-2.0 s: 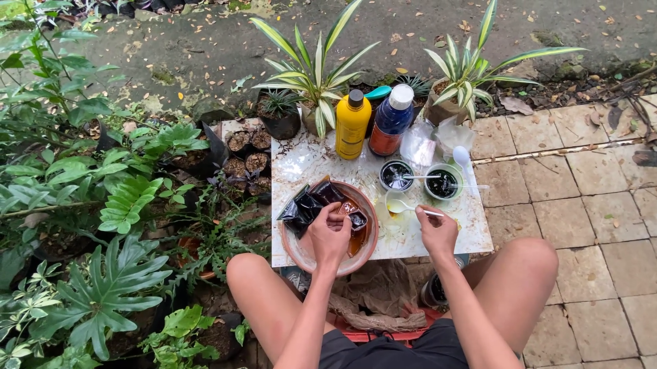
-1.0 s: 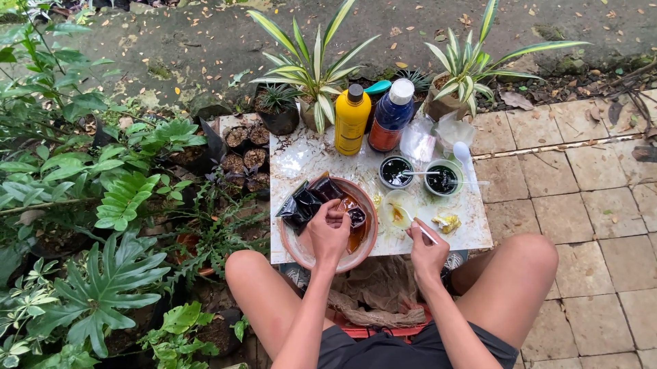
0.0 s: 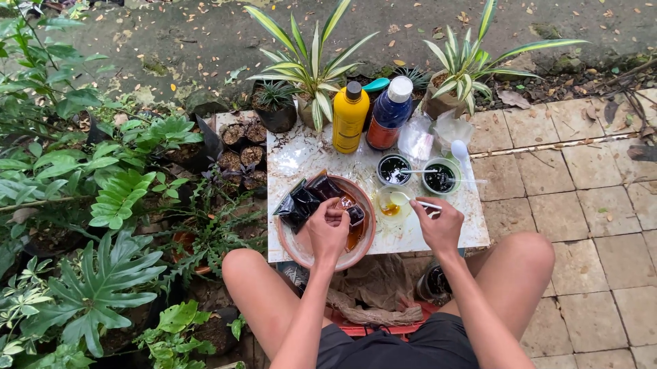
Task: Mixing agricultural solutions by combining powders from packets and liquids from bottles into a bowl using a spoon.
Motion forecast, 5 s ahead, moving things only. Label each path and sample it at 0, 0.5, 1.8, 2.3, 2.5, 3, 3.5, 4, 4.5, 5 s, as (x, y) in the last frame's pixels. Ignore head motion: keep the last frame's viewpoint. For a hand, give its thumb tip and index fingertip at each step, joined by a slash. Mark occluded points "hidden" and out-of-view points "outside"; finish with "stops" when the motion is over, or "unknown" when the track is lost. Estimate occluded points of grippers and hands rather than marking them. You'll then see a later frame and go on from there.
white plastic spoon with yellow stain: (416, 202) (412, 193) (414, 201) (385, 202) (381, 206) (410, 207) stops
left hand: (345, 215)/(338, 200) (343, 216)/(336, 200) (343, 215)/(335, 200) (346, 214)/(338, 198) (346, 214)/(338, 198) (342, 215)/(335, 199) (344, 214)/(336, 199) (344, 214)/(336, 198) (354, 207)/(360, 187) (339, 214)/(339, 199)
right hand: (410, 201)/(417, 198) (409, 193)/(411, 190) (425, 196)/(427, 198) (387, 200)/(391, 197) (382, 207)/(384, 203) (407, 205)/(415, 202) (380, 227)/(386, 212) (349, 225)/(351, 225) (355, 229)/(355, 229) (361, 224)/(356, 218)

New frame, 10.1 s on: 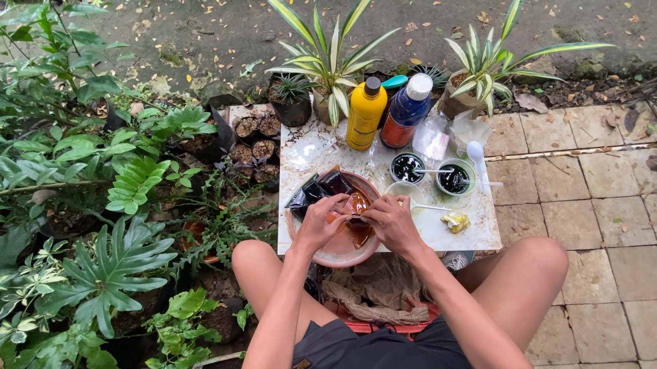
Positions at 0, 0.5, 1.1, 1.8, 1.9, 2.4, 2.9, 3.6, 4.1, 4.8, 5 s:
small plastic pouch of dark liquid: (356, 220) (359, 221) (360, 220) (362, 221) (363, 221) (362, 221) (357, 220) (355, 223) (356, 222) (346, 202) (338, 194)
left hand: (350, 219)/(350, 197) (354, 219)/(356, 195) (354, 218)/(354, 193) (358, 221)/(358, 193) (358, 220)/(358, 192) (358, 221)/(358, 193) (354, 222)/(354, 192) (348, 224)/(352, 193) (347, 225)/(350, 193) (337, 202)/(326, 172) (326, 194)/(313, 165)
right hand: (364, 218)/(364, 218) (365, 217)/(364, 217) (368, 216)/(369, 214) (371, 218)/(372, 216) (372, 218)/(373, 215) (370, 220)/(371, 214) (361, 218)/(362, 216) (361, 220)/(361, 219) (364, 220)/(365, 217) (383, 230)/(388, 219) (397, 234)/(401, 224)

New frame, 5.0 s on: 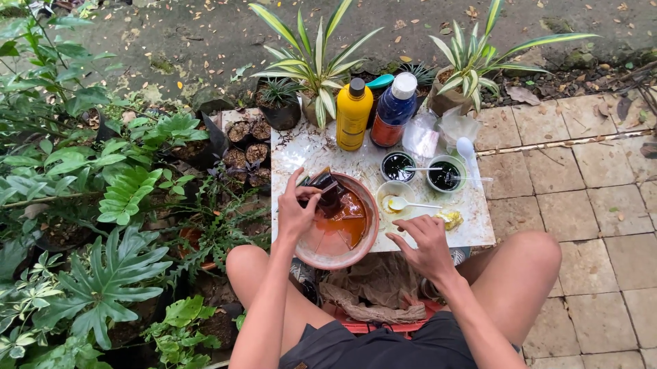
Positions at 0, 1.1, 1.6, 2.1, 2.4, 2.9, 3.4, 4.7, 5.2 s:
white plastic spoon with yellow stain: (415, 205) (415, 205) (415, 205) (415, 205) (415, 205) (415, 205) (415, 205) (380, 171) (368, 165)
clear plastic cup of yellow liquid: (395, 199) (395, 199) (395, 199) (395, 199) (395, 199) (395, 199) (395, 199) (367, 164) (355, 160)
left hand: (317, 197)/(303, 168) (303, 196)/(291, 173) (301, 196)/(290, 175) (305, 199)/(296, 184) (321, 215)/(314, 214) (275, 241)/(258, 229) (275, 239)/(255, 227) stops
right hand: (389, 234)/(393, 224) (395, 241)/(395, 234) (393, 241)/(391, 235) (382, 242)/(380, 240) (364, 248)/(376, 250) (407, 241)/(415, 233) (398, 227)/(388, 179) (369, 186)/(367, 144) (351, 179)/(360, 147)

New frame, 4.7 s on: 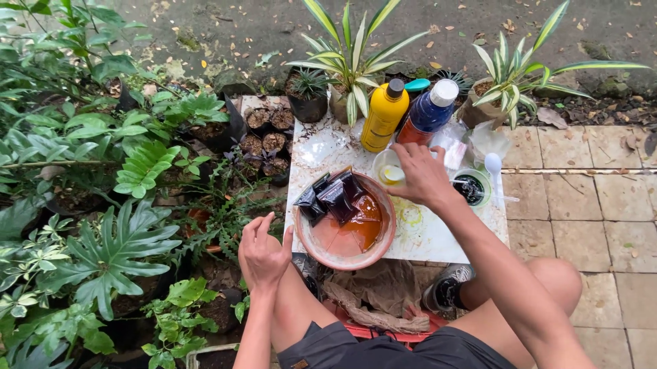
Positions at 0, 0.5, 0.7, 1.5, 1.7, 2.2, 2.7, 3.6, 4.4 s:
white plastic spoon with yellow stain: (402, 176) (388, 168) (390, 168) (395, 172) stops
clear plastic cup of yellow liquid: (390, 168) (376, 162) stops
small empty clear plastic pouch: hidden hidden hidden hidden hidden hidden hidden (489, 137) (386, 296)
left hand: (291, 226)/(272, 214) (289, 226)/(271, 215) (288, 227)/(270, 215) (283, 225)/(266, 214) (283, 225)/(265, 213) (283, 226)/(267, 214) (284, 225)/(267, 214) (282, 228)/(265, 215) (381, 282)/(373, 247)
right hand: (389, 190)/(393, 147) (370, 180)/(383, 150) (369, 182)/(384, 149) (428, 149)/(431, 140) (438, 147)/(441, 145) (442, 143)/(451, 142) (443, 143)/(452, 148) (489, 149)/(483, 141) (405, 293)/(389, 284)

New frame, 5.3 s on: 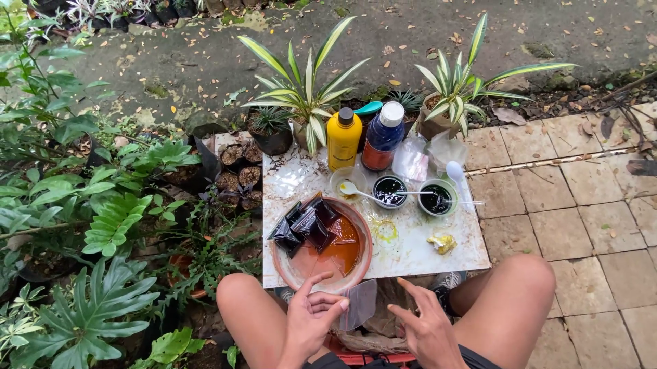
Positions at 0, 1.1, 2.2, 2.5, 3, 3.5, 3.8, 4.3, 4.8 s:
left hand: (348, 301)/(333, 274) (367, 310)/(351, 291) (366, 316)/(356, 287) (367, 313)/(355, 288) (365, 317)/(356, 291) (368, 321)/(358, 291) (366, 321)/(360, 292) (354, 308)/(351, 284) (370, 324)/(365, 287)
right hand: (408, 315)/(390, 304) (363, 326)/(361, 315) (369, 322)/(366, 324) (361, 331)/(359, 320) (366, 327)/(359, 323) (367, 321)/(366, 322) (373, 323)/(378, 326) (378, 310)/(375, 309) (382, 343)/(366, 293)

